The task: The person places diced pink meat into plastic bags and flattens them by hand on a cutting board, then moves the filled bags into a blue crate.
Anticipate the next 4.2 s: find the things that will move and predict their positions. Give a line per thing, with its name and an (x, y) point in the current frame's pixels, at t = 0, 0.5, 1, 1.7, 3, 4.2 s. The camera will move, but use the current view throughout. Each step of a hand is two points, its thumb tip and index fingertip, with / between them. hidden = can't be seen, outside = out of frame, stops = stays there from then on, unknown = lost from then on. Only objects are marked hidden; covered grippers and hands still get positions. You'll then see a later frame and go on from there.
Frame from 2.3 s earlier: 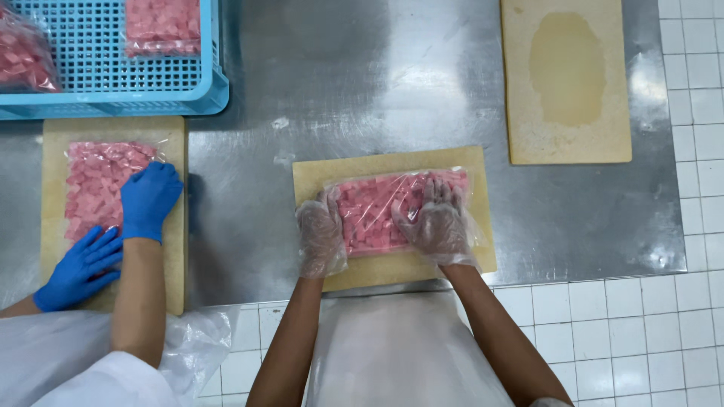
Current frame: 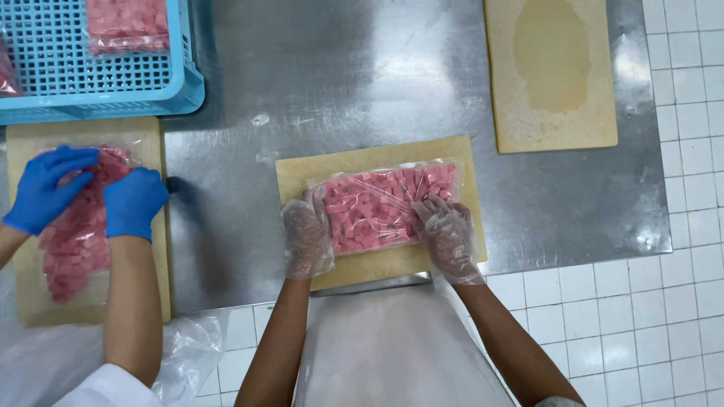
right hand: (456, 212)/(440, 198) (396, 247)/(410, 219) (399, 235)/(416, 209) (419, 236)/(441, 198) (404, 220)/(426, 186) (414, 203)/(432, 175)

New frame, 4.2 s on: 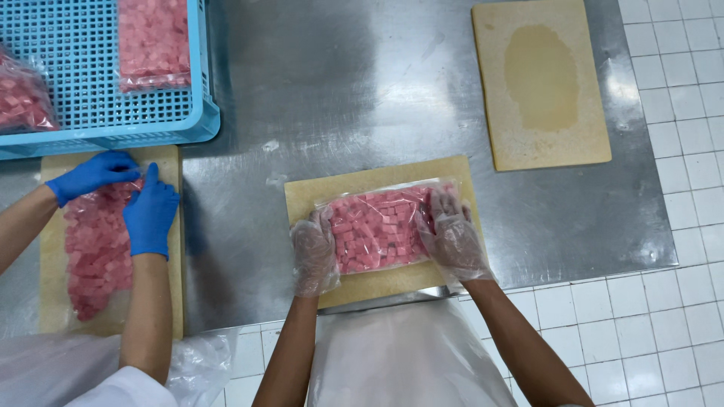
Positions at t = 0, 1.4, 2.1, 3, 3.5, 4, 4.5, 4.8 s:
left hand: (327, 214)/(324, 217) (326, 216)/(321, 218) (325, 210)/(320, 219) (325, 215)/(320, 219) (327, 213)/(322, 219) (333, 231)/(331, 237) stops
right hand: (414, 219)/(430, 192) (424, 242)/(438, 212) (460, 222)/(441, 216) (423, 230)/(413, 234) (437, 255)/(418, 234) (420, 254)/(419, 234) (429, 248)/(427, 237) (431, 261)/(424, 240)

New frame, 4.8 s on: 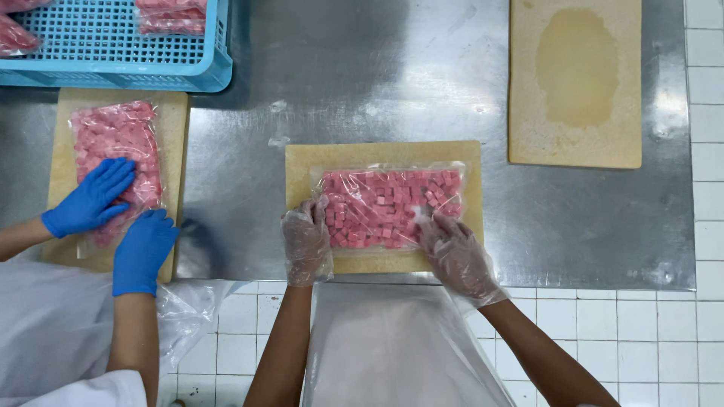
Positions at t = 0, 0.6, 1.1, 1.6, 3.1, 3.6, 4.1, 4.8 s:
right hand: (423, 247)/(419, 225) (432, 253)/(428, 227) (416, 242)/(418, 220) (414, 240)/(416, 225) (390, 277)/(390, 236) (388, 225)/(399, 218) (381, 253)/(384, 235) (380, 272)/(377, 235)

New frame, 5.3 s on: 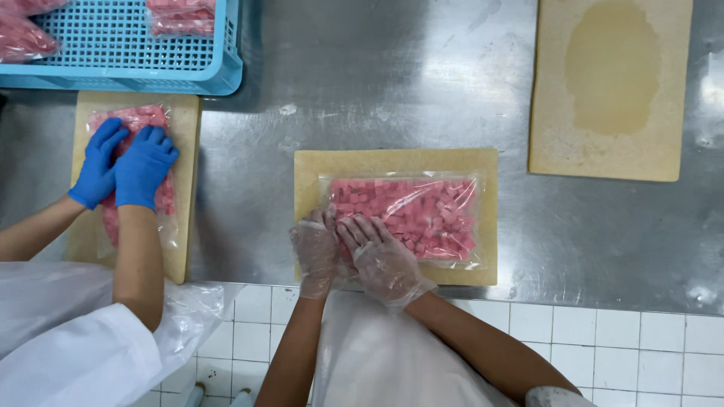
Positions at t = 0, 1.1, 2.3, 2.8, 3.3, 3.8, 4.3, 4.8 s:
left hand: (330, 209)/(324, 217) (373, 215)/(328, 182) (371, 214)/(331, 180) (345, 183)/(281, 169) (338, 202)/(313, 175) (359, 217)/(343, 189) (345, 209)/(334, 183) (345, 210)/(336, 182)
right hand: (345, 266)/(340, 224) (435, 250)/(440, 217) (378, 238)/(394, 205) (389, 247)/(361, 251) (354, 248)/(370, 244) (404, 219)/(402, 218) (430, 254)/(451, 226) (420, 246)/(441, 215)

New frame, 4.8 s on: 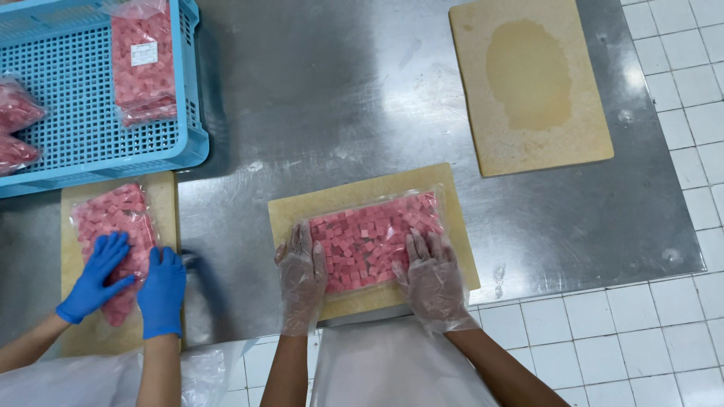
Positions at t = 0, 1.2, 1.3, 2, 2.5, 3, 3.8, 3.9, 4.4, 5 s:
left hand: (317, 248)/(305, 224) (312, 255)/(303, 224) (312, 260)/(304, 225) (313, 263)/(307, 228) (313, 265)/(311, 234) (312, 262)/(315, 228) (322, 270)/(316, 232) (322, 268)/(316, 230) (321, 271)/(319, 237) (313, 255)/(313, 220)
right hand: (395, 267)/(409, 234) (397, 282)/(419, 243) (393, 278)/(417, 237) (433, 234)/(440, 208) (403, 295)/(404, 264) (390, 245)/(403, 215) (329, 252)/(334, 221) (331, 252)/(335, 219) (388, 227)/(393, 195) (463, 244)/(470, 242)

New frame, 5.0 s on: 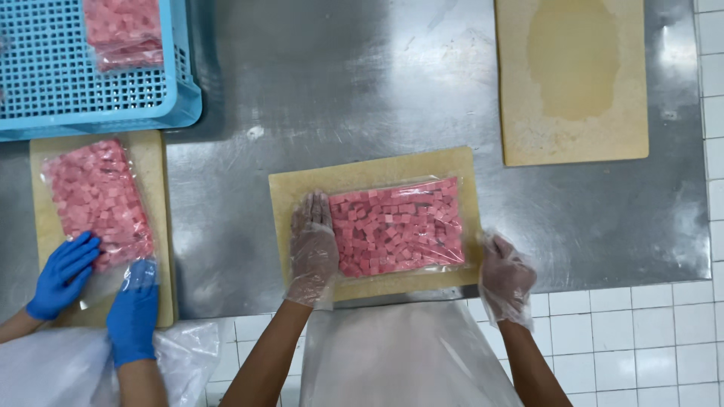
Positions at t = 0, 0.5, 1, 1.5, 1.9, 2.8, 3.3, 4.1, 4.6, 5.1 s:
left hand: (320, 234)/(322, 197) (321, 241)/(324, 200) (325, 239)/(325, 202) (331, 247)/(329, 209) (330, 249)/(328, 208) (321, 229)/(327, 196) (335, 269)/(328, 234) (329, 272)/(318, 269) (360, 279)/(361, 280) (366, 279)/(366, 264)
right hand: (481, 237)/(487, 234) (452, 259)/(462, 267) (444, 241)/(460, 241) (456, 230)/(459, 237) (462, 238)/(461, 240) (413, 215)/(431, 178) (331, 252)/(327, 220) (309, 195)/(319, 196) (342, 196)/(346, 183) (336, 210)/(343, 220)

